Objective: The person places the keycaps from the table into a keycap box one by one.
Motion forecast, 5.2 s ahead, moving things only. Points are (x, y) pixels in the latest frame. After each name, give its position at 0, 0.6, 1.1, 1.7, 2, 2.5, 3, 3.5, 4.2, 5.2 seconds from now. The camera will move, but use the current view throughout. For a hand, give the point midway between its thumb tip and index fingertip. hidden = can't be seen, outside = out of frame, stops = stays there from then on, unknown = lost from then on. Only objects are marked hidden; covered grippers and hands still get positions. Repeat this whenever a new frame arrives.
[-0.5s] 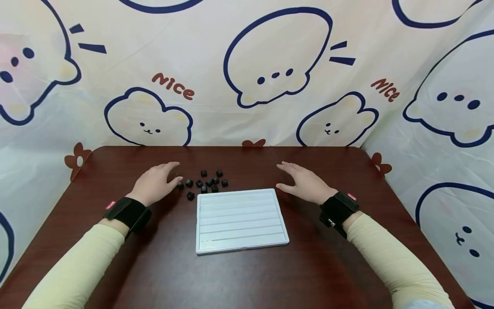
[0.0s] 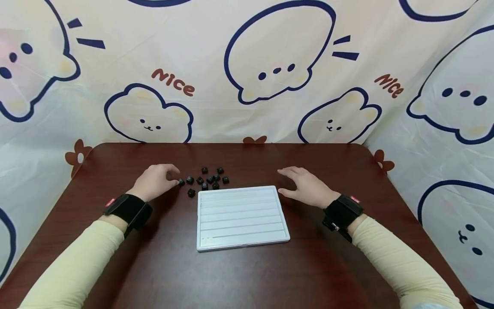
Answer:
black keycap: (181, 182) (181, 182) (181, 182) (181, 182) (181, 181) (181, 180) (191, 176) (224, 177) (256, 185) (271, 189)
left hand: (186, 178) (188, 183) (189, 183) (190, 183) (190, 184) (189, 181) (200, 178) (233, 180) (264, 187) (279, 191)
right hand: (288, 181) (289, 195) (286, 201) stops

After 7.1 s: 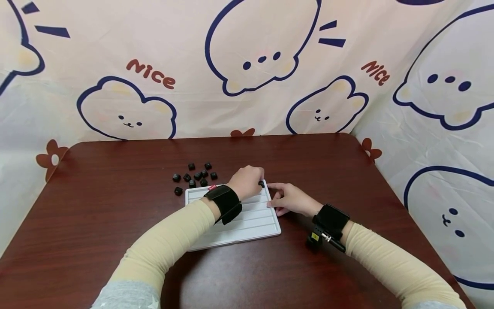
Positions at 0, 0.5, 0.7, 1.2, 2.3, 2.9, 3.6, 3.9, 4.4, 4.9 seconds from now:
black keycap: (178, 191) (178, 191) hidden hidden (176, 192) (176, 191) (176, 187) (179, 183) (200, 181) (215, 179)
left hand: (269, 185) (259, 179) (248, 175) (204, 183) (185, 192) (186, 192) (186, 189) (190, 185) (211, 183) (226, 183)

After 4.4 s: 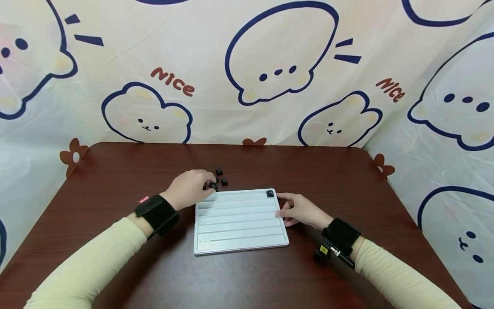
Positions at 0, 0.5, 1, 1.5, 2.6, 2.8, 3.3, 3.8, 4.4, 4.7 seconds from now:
black keycap: (212, 185) (227, 184) (239, 187) (251, 187) (260, 191) (262, 191) stops
left hand: (223, 188) (237, 189) (248, 190) (260, 189) (269, 193) stops

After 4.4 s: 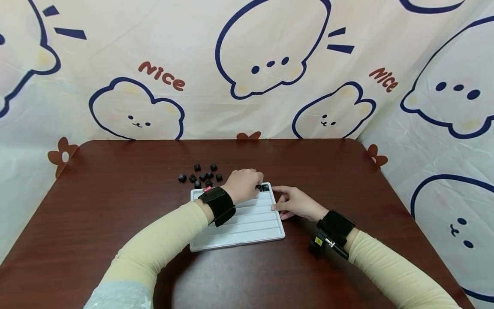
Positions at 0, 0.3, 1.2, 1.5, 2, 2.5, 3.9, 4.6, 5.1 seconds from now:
left hand: (267, 187) (267, 187) (268, 187) (266, 184) (257, 180) (242, 172) (193, 175) stops

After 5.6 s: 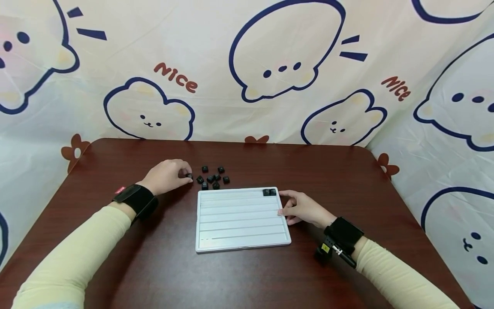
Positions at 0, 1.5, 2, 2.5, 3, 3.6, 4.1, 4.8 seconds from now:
black keycap: (189, 176) (231, 183) (240, 186) (243, 186) (251, 183) (259, 187) (261, 190) (262, 190)
left hand: (199, 178) (242, 187) (250, 190) (253, 189) (261, 185) (268, 191) stops

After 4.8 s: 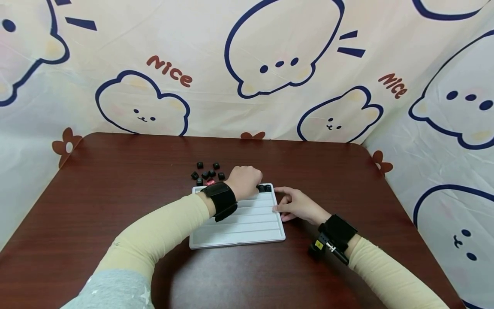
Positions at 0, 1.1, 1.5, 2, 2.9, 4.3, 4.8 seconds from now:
left hand: (265, 189) (265, 190) (267, 187) (248, 177) (203, 178) (208, 182) (208, 181)

